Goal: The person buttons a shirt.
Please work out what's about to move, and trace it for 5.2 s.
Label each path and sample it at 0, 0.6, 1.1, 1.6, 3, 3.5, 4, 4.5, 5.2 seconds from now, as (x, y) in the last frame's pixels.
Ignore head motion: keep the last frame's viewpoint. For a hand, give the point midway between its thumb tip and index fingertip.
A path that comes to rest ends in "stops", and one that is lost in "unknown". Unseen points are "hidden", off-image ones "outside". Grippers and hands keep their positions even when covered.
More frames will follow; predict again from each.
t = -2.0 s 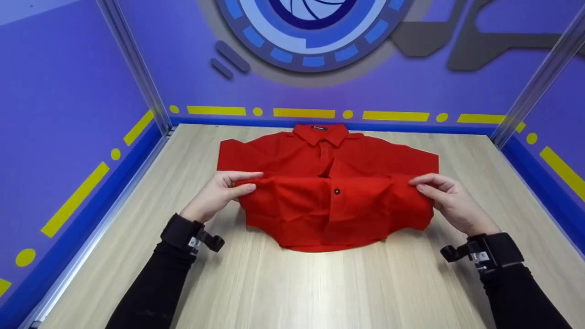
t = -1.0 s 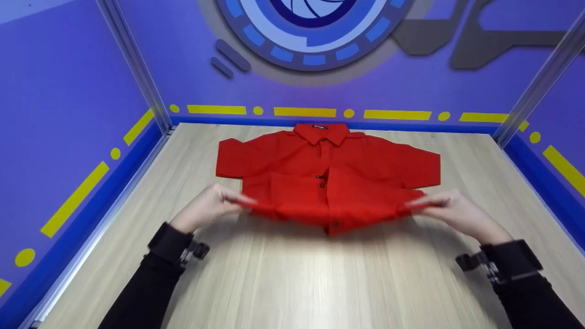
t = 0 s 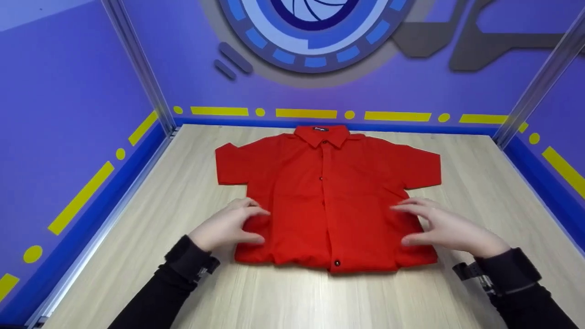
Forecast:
red short-sleeved shirt: (326, 198) (327, 203) (328, 202) (328, 210) (329, 217) stops
left hand: (269, 233) (265, 230) (248, 188) (248, 199) (274, 213) (316, 230) (322, 242) (325, 255) (341, 270)
right hand: (401, 230) (404, 232) (417, 197) (413, 206) (395, 218) (341, 218) (330, 221) (326, 216) (322, 197)

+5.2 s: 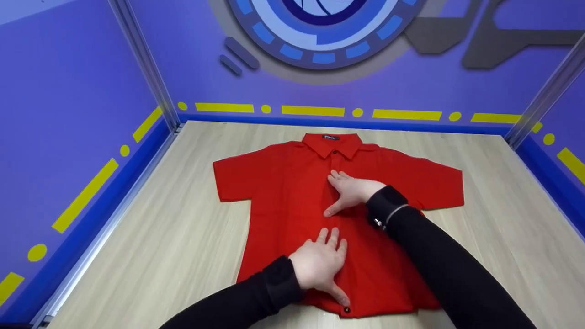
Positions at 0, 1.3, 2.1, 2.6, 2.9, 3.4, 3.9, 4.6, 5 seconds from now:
left hand: (350, 274) (352, 269) (264, 193) (266, 205) (264, 210) (270, 227) (274, 252) (349, 270) (351, 271)
right hand: (330, 197) (331, 181) (398, 176) (410, 191) (419, 203) (426, 232) (427, 253) (361, 264) unknown

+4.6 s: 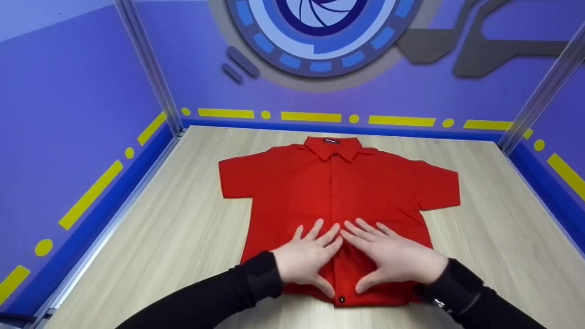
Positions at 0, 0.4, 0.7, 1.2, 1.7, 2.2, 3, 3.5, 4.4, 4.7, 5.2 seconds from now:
left hand: (341, 267) (343, 269) (346, 264) (351, 273) (331, 268) (294, 260) (262, 256) (259, 198) unknown

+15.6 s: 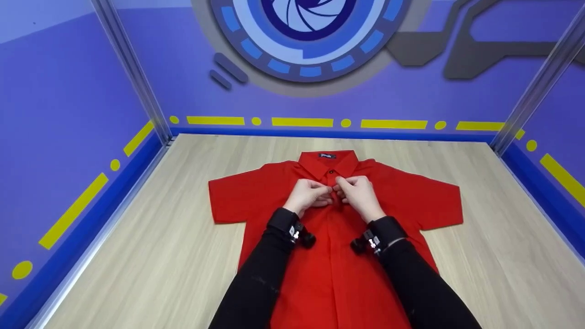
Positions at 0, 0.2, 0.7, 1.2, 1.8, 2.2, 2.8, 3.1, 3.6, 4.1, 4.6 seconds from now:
right hand: (339, 186) (339, 187) (338, 190) (335, 193) (335, 194) (336, 194) (337, 193) (338, 193) (340, 191) (338, 191) (334, 208)

